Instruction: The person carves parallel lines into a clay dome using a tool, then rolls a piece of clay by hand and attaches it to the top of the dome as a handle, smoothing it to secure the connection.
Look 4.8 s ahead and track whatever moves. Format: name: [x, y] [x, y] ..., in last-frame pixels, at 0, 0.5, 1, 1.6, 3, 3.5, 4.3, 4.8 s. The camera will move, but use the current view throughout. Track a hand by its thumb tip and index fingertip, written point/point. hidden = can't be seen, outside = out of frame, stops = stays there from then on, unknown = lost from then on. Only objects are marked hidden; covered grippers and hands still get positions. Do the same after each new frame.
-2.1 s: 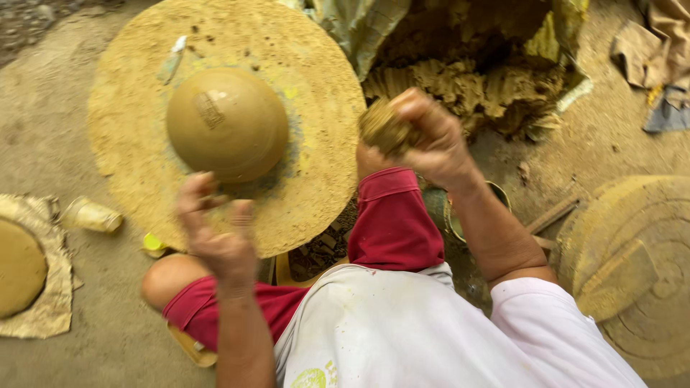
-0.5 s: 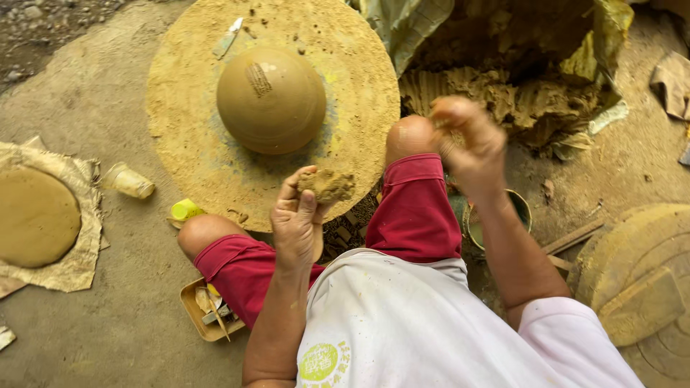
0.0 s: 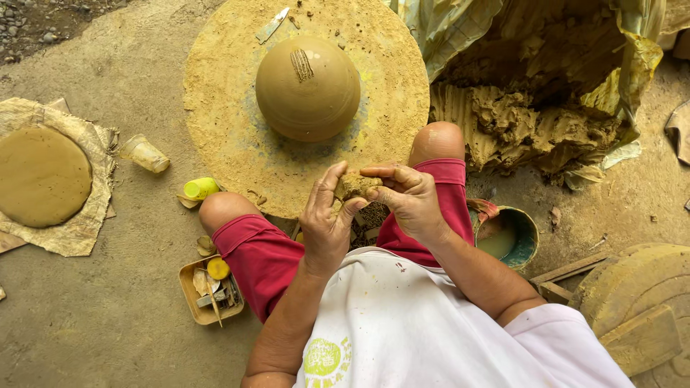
small hand-rolled piece of clay: [355, 188] [348, 193] [355, 180] [346, 184] [352, 189] [349, 191] [343, 178] [346, 186]
left hand: [367, 199]/[339, 162] [355, 200]/[346, 171] [373, 206]/[324, 161] [352, 194]/[331, 163] [349, 202]/[341, 174] [342, 195]/[333, 169] [347, 193]/[316, 157] [333, 186]/[323, 171]
right hand: [372, 191]/[367, 171] [362, 202]/[358, 183] [380, 179]/[366, 165] [364, 211]/[351, 171] [365, 203]/[359, 174] [361, 204]/[367, 172] [368, 194]/[363, 171] [366, 200]/[358, 178]

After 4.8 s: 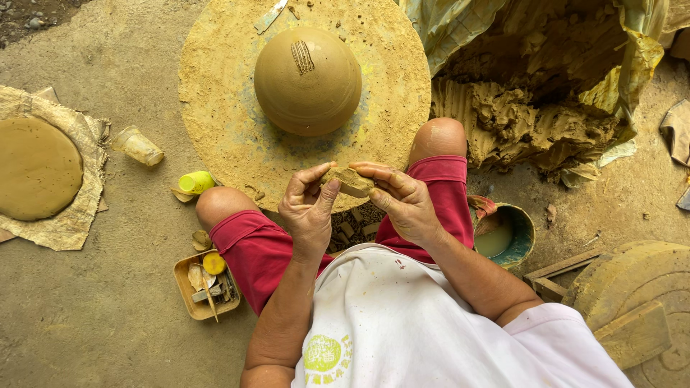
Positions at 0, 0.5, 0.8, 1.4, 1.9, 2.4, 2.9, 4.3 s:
small hand-rolled piece of clay: [350, 181] [349, 189] [352, 191] [366, 179] [361, 175] [362, 174] [364, 184] [361, 177]
left hand: [338, 180]/[327, 164] [369, 201]/[347, 156] [356, 206]/[345, 178] [347, 196]/[350, 171] [347, 195]/[348, 166] [342, 191]/[352, 164] [344, 194]/[353, 167] [355, 201]/[329, 175]
right hand: [371, 196]/[363, 173] [379, 188]/[372, 178] [379, 192]/[365, 174] [357, 196]/[378, 152] [361, 195]/[375, 157] [369, 188]/[375, 156] [377, 188]/[393, 153] [362, 198]/[370, 154]

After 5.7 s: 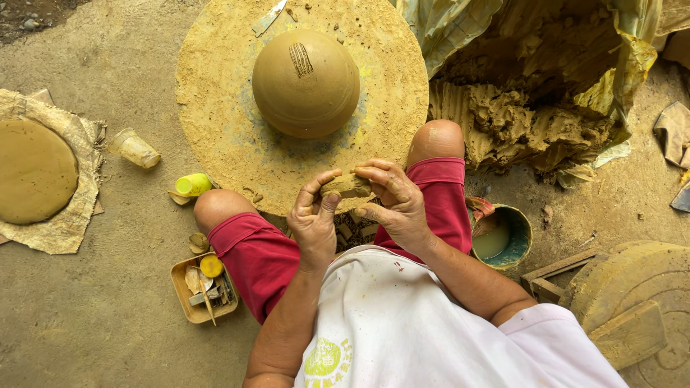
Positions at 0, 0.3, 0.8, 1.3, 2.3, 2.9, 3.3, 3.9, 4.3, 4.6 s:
small hand-rolled piece of clay: [347, 186] [342, 186] [346, 186] [351, 182] [353, 185] [350, 194] [363, 187] [359, 192] [355, 195] [360, 199]
left hand: [339, 189]/[330, 169] [345, 197]/[327, 166] [331, 190]/[327, 180] [336, 196]/[336, 182] [349, 197]/[339, 175] [338, 195]/[343, 176] [343, 194]/[339, 172] [347, 201]/[347, 186] [342, 196]/[337, 177] [342, 203]/[343, 185]
right hand: [359, 212]/[360, 172] [354, 204]/[357, 178] [361, 197]/[358, 170] [353, 190]/[361, 157] [363, 189]/[362, 162] [362, 192]/[352, 174] [363, 204]/[352, 167] [360, 234]/[350, 167] [355, 213]/[344, 168] [361, 211]/[354, 182]

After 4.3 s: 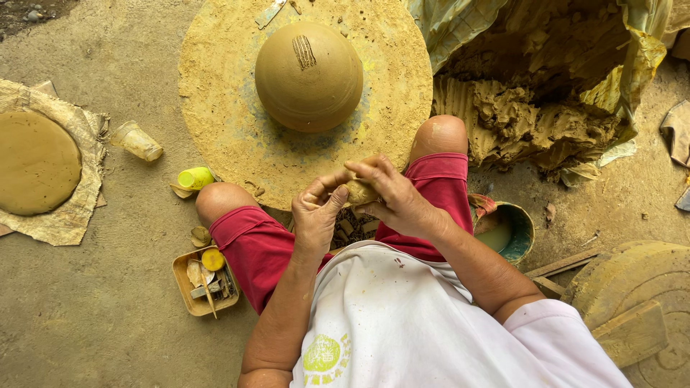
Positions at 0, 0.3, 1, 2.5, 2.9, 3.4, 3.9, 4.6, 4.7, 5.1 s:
small hand-rolled piece of clay: [360, 192] [364, 196] [367, 193] [359, 180] [356, 175] [359, 173] [361, 173] stops
left hand: [347, 192]/[342, 173] [346, 200]/[348, 181] [357, 207]/[356, 191] [338, 192]/[337, 160] [339, 185]/[347, 164] [347, 187]/[349, 163] [344, 184]/[350, 164] [346, 191]/[347, 164] [342, 188]/[350, 161] [347, 186]/[354, 165]
right hand: [359, 210]/[350, 164] [365, 207]/[359, 179] [372, 198]/[360, 178] [370, 173]/[372, 152] [364, 199]/[372, 156] [364, 190]/[373, 156] [360, 197]/[376, 151] [378, 170]/[388, 150] [385, 166]/[389, 149] [364, 198]/[375, 156]

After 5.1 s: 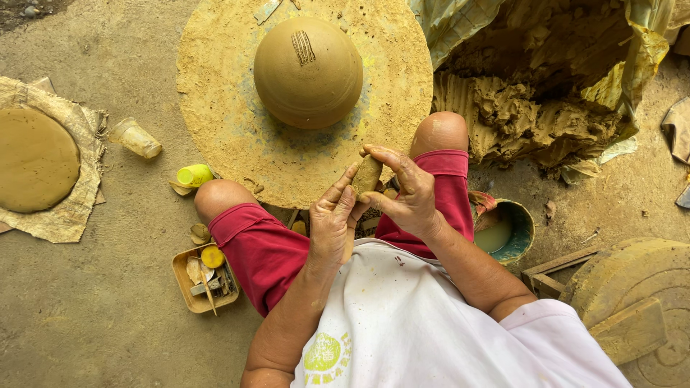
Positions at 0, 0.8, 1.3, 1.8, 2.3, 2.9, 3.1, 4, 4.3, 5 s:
small hand-rolled piece of clay: [367, 176] [366, 178] [366, 178] [367, 179] [367, 176] [366, 184] [367, 183] [349, 179] [355, 190] [356, 191]
left hand: [349, 186]/[355, 165] [348, 184]/[356, 165] [346, 186]/[355, 169] [349, 185]/[357, 169] [356, 192]/[351, 173] [354, 189]/[356, 169] [356, 192]/[358, 171] [361, 195]/[322, 159] [349, 190]/[338, 165] [349, 208]/[334, 178]
right hand: [365, 199]/[377, 157] [364, 204]/[375, 161] [363, 199]/[371, 160] [367, 203]/[374, 162] [366, 191]/[371, 157] [356, 212]/[365, 152] [361, 198]/[368, 162] [375, 186]/[371, 169] [377, 195]/[363, 178] [375, 195]/[372, 171]

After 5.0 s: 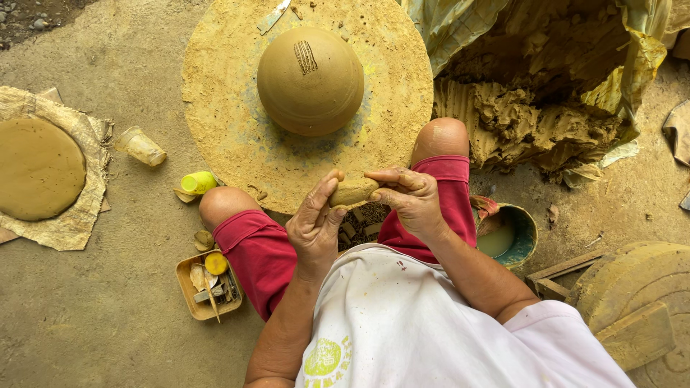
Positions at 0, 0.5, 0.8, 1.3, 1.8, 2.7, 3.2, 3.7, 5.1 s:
small hand-rolled piece of clay: [353, 192] [363, 180] [361, 196] [366, 196] [372, 200] [386, 166] [383, 109] [297, 54] [290, 59]
round clay-covered pottery wheel: [307, 92] [307, 92] [307, 92] [307, 92] [307, 92] [307, 92] [286, 94] [273, 90] [294, 91]
scored clay dome: [310, 81] [310, 81] [310, 81] [310, 81] [310, 81] [310, 81] [292, 83] [283, 78] [296, 80]
left hand: [345, 210]/[329, 180] [375, 226]/[352, 199] [351, 202]/[344, 176] [363, 213]/[356, 182] [363, 212]/[361, 188] [359, 208]/[334, 176] [373, 228]/[354, 192] [379, 223]/[369, 191] [292, 64]/[281, 42]
right hand: [372, 195]/[368, 172] [377, 186]/[365, 163] [374, 193]/[364, 173] [381, 206]/[374, 181] [392, 190]/[382, 183] [403, 171]/[400, 161] [397, 122]/[392, 95] [307, 62]/[308, 40] [303, 57]/[293, 39]

